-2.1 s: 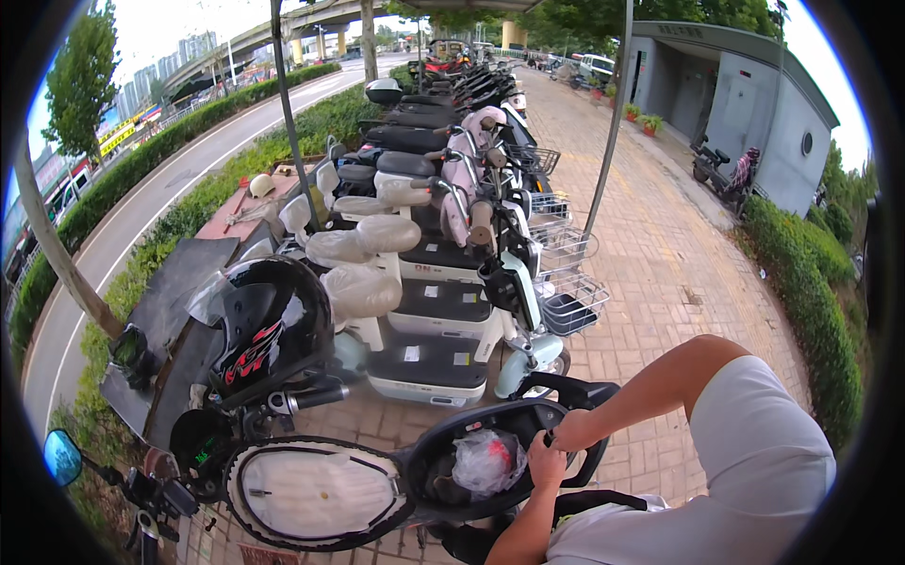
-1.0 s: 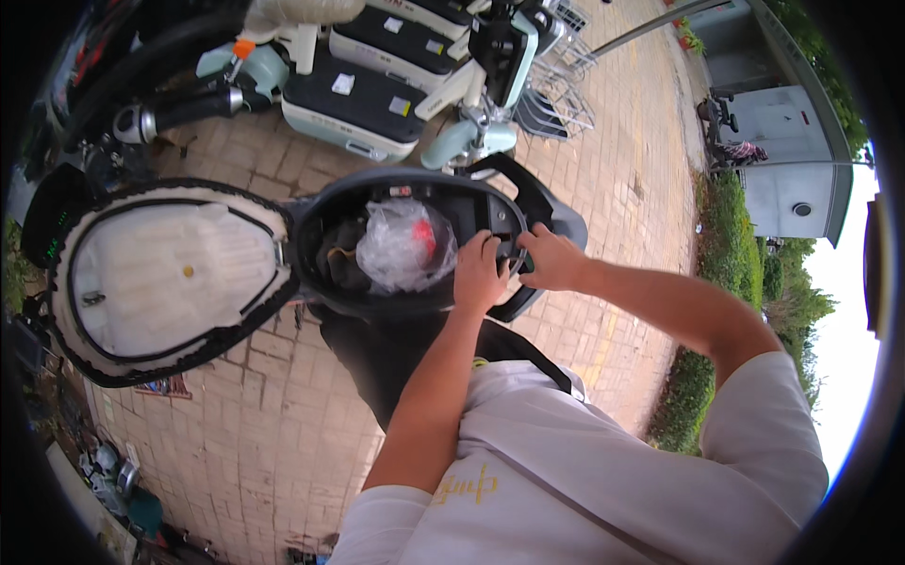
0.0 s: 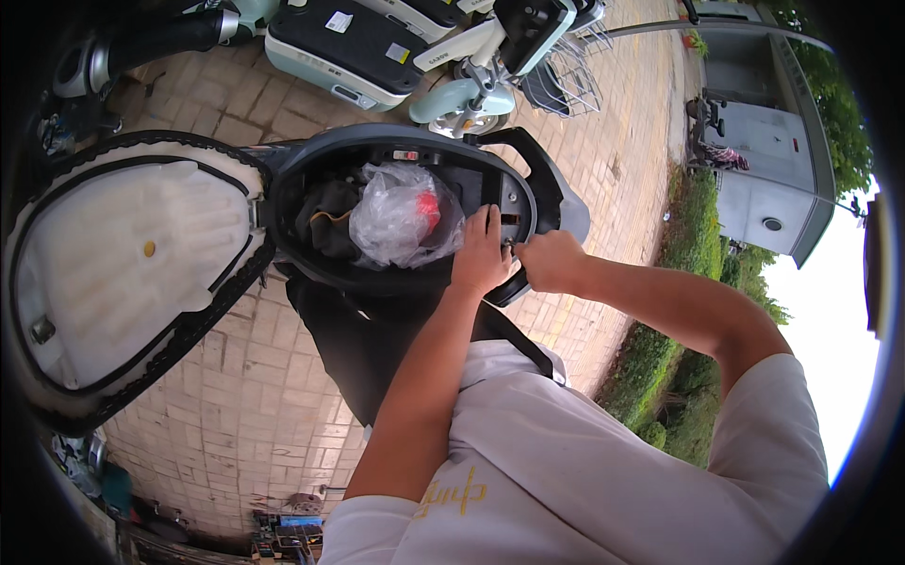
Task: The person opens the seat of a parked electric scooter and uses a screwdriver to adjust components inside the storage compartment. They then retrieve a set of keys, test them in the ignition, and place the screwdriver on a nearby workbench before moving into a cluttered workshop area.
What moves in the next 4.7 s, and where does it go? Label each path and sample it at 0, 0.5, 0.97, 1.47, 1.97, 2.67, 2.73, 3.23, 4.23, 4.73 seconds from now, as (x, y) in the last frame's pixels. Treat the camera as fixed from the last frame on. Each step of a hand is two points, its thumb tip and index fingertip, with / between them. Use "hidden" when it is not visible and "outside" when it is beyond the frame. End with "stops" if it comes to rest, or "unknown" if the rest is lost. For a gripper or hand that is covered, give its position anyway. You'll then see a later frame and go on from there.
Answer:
green-handled screwdriver: (512, 246) (519, 247) (513, 250) (537, 217) (531, 209) hidden hidden hidden (535, 199) (529, 224)
left hand: (505, 249)/(494, 207) (503, 252)/(492, 209) (501, 253)/(489, 211) (507, 241)/(498, 204) (502, 226)/(498, 192) (493, 201)/(482, 189) (488, 200)/(480, 187) (481, 195)/(479, 191) (495, 152)/(479, 153) (483, 155)/(473, 156)
right hand: (535, 267)/(529, 258) (520, 257)/(525, 254) (525, 256)/(526, 254) (534, 224)/(536, 212) (535, 217)/(534, 209) (496, 216)/(494, 197) (487, 210)/(491, 188) (497, 208)/(495, 185) (533, 217)/(534, 189) (527, 241)/(530, 204)

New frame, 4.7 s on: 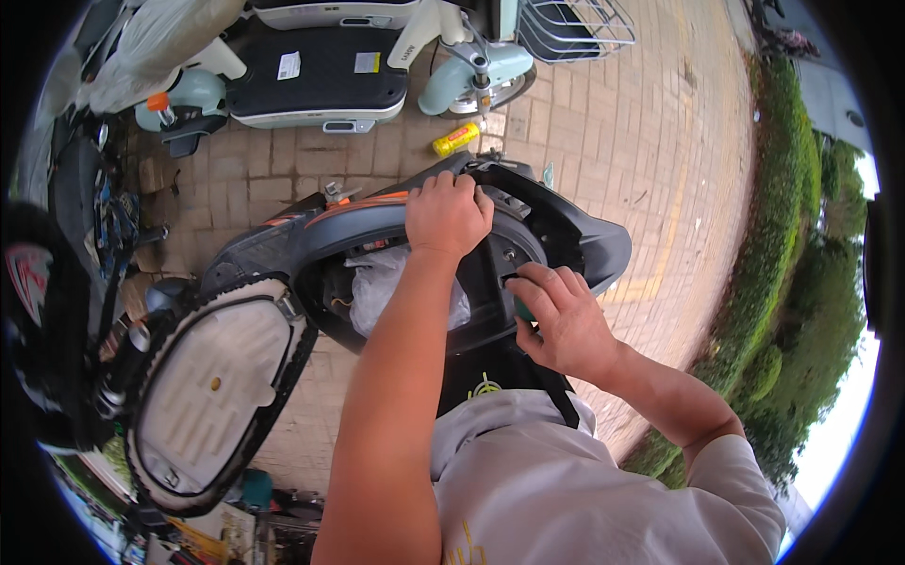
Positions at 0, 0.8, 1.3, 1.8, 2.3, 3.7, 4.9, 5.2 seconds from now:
green-handled screwdriver: (522, 304) (521, 303) (533, 286) (517, 300) (521, 295) (572, 257) (553, 237) (566, 245)
left hand: (475, 189)/(464, 195) (463, 182)/(456, 167) (468, 181)/(460, 169) (470, 181)/(463, 168) (477, 180)/(472, 163) (547, 227)/(561, 236) (403, 287)/(364, 266) (414, 264)/(377, 241)
right hand: (524, 320)/(518, 281) (508, 308)/(527, 264) (514, 298)/(544, 265) (497, 308)/(536, 277) (506, 292)/(531, 260) (549, 271)/(580, 255) (553, 276)/(545, 243) (538, 256)/(560, 244)

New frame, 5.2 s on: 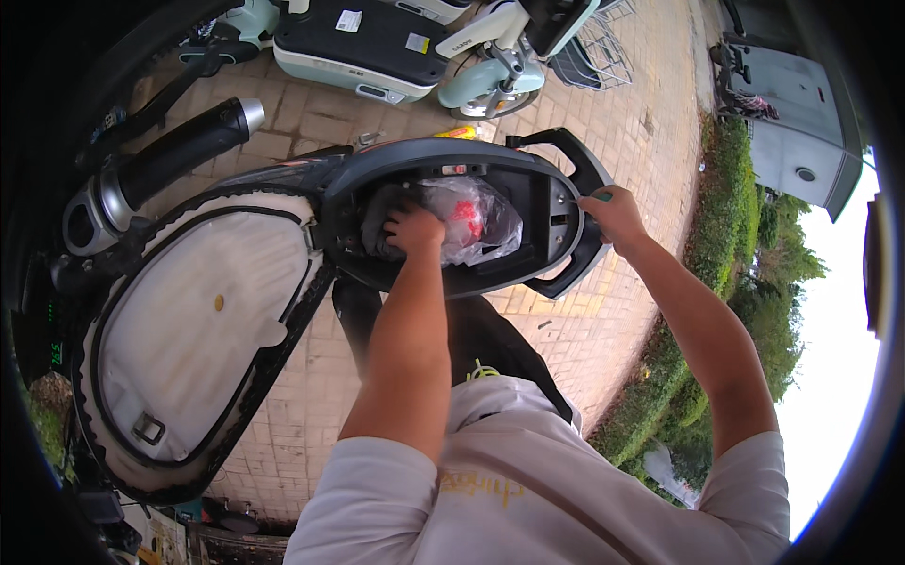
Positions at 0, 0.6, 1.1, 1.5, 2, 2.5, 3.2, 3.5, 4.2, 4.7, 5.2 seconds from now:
green-handled screwdriver: (598, 198) (586, 199) (429, 254) (425, 224) (423, 251) (416, 262) (372, 229) (366, 232) hidden hidden (358, 205)
left hand: (437, 221)/(402, 195) (361, 235)/(359, 236) (362, 237)/(362, 236) (353, 250)/(353, 241) (360, 247)/(359, 234) (356, 249)/(356, 242) (353, 218)/(353, 206) (342, 275)/(347, 267) (372, 249)/(363, 255) (381, 243)/(359, 252) (377, 235)/(350, 249)
right hand: (580, 202)/(590, 200) (579, 209)/(584, 199) (436, 271)/(431, 252) (423, 239)/(420, 228) (425, 267)/(414, 240) (417, 276)/(409, 257) (367, 239)/(367, 220) (359, 241)/(365, 221) (367, 230)/(359, 216) (374, 230)/(367, 223) (343, 198)/(356, 204)

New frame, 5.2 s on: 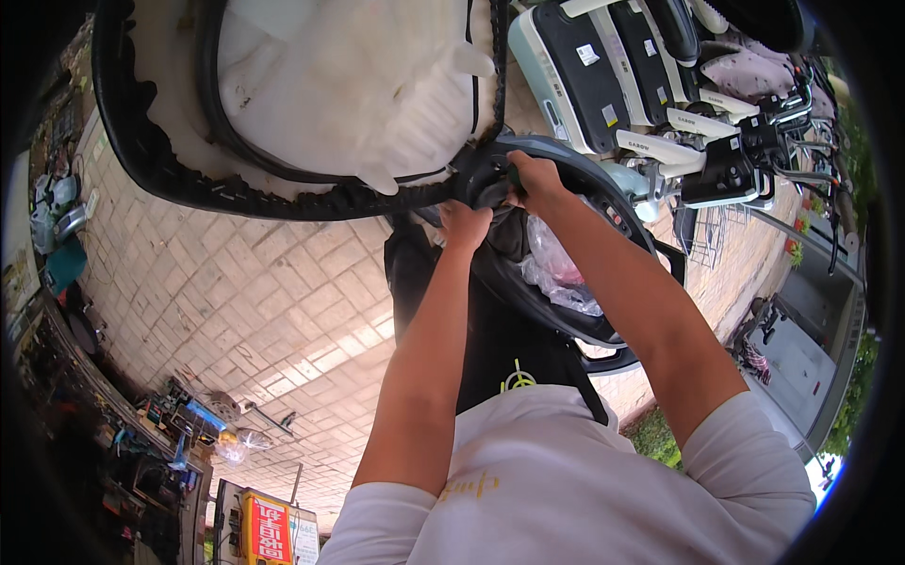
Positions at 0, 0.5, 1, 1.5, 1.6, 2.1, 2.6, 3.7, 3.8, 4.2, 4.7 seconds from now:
green-handled screwdriver: (512, 172) (505, 173) (502, 172) (500, 172) (505, 170) (522, 164) (540, 192) (517, 200) (516, 200) (508, 196) (498, 193)
left hand: (486, 209)/(443, 201) (485, 209)/(445, 200) (483, 192)/(480, 190) (485, 183)/(482, 181) (491, 192)/(490, 188) (501, 191)/(498, 182) (497, 187)/(490, 179) (498, 197)/(480, 181) (498, 199)/(480, 182) (490, 197)/(487, 179) (493, 199)/(502, 184)
right hand: (508, 156)/(510, 170) (493, 170)/(510, 152) (499, 173)/(520, 160) (496, 174)/(498, 159) (502, 168)/(510, 163) (505, 163)/(525, 166) (530, 197)/(537, 180) (505, 210)/(512, 191) (504, 209)/(512, 191) (497, 209)/(503, 188) (481, 200)/(501, 190)

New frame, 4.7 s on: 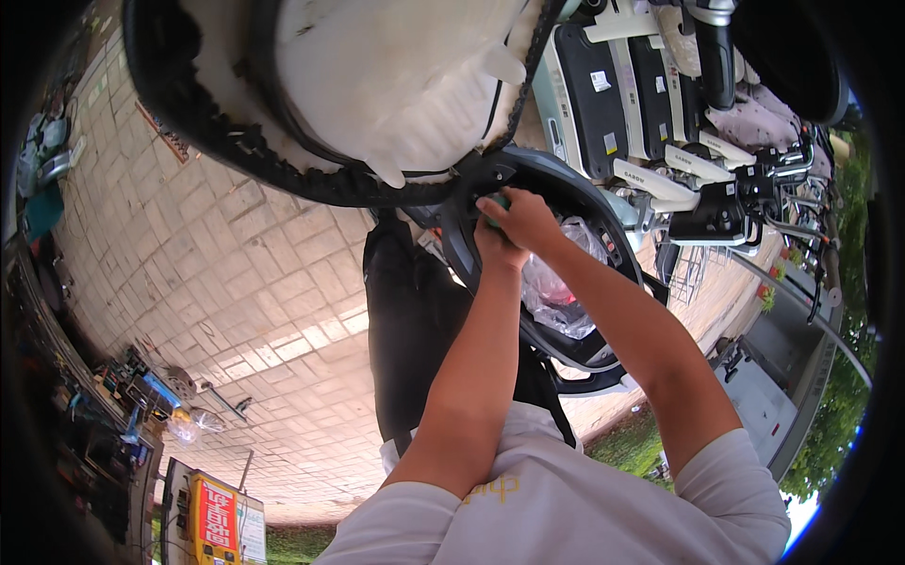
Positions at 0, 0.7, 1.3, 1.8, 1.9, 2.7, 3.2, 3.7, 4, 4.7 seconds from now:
left hand: (487, 208)/(499, 195) (480, 199)/(491, 189) (519, 214)/(516, 203) (492, 195)/(490, 183) (489, 194)/(486, 181) (461, 197)/(476, 188) (484, 197)/(496, 186) (490, 199)/(497, 189) (494, 198)/(505, 186) (492, 257)/(516, 255)
right hand: (479, 208)/(499, 201) (477, 207)/(493, 187) (496, 218)/(500, 215) (457, 199)/(470, 204) (454, 199)/(470, 200) (472, 221)/(472, 208) (487, 206)/(505, 197) (498, 210)/(503, 191) (485, 219)/(492, 195) (497, 224)/(494, 217)

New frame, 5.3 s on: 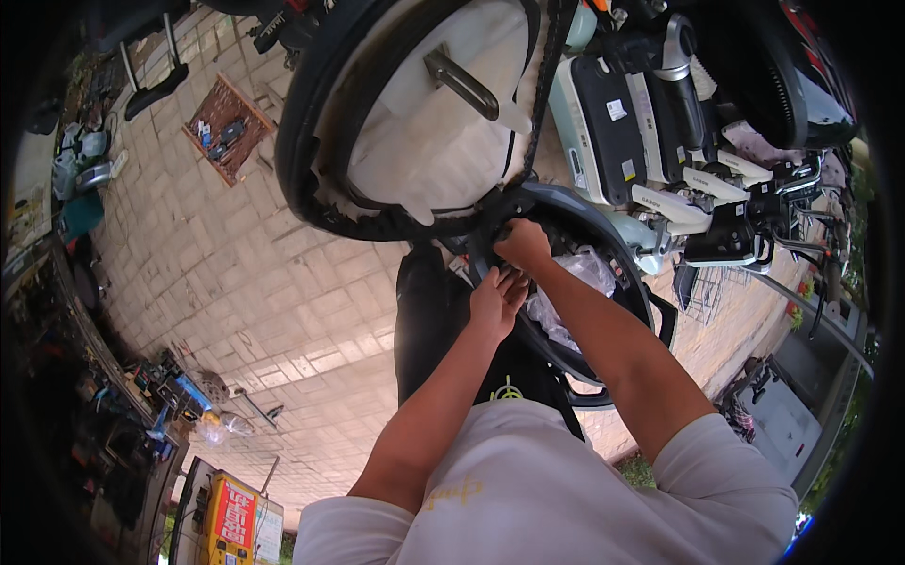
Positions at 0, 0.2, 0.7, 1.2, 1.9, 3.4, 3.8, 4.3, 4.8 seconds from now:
green-handled screwdriver: (520, 238) (522, 239) (532, 234) (529, 228) (525, 221) (528, 221) (532, 219) (539, 211) (529, 221)
left hand: (496, 268)/(511, 267) (508, 244)/(520, 243) (522, 223)/(532, 216) (520, 207)/(530, 208) (528, 212)/(535, 211) (526, 211)/(529, 219) (528, 209)/(530, 221) (531, 208)/(534, 209) (527, 214)/(529, 216)
right hand: (501, 246)/(507, 232) (517, 247)/(526, 233) (529, 241)/(534, 229) (511, 220)/(526, 206) (516, 224)/(527, 211) (526, 226)/(531, 212) (535, 231)/(535, 217) (529, 227)/(544, 217) (530, 224)/(542, 214)

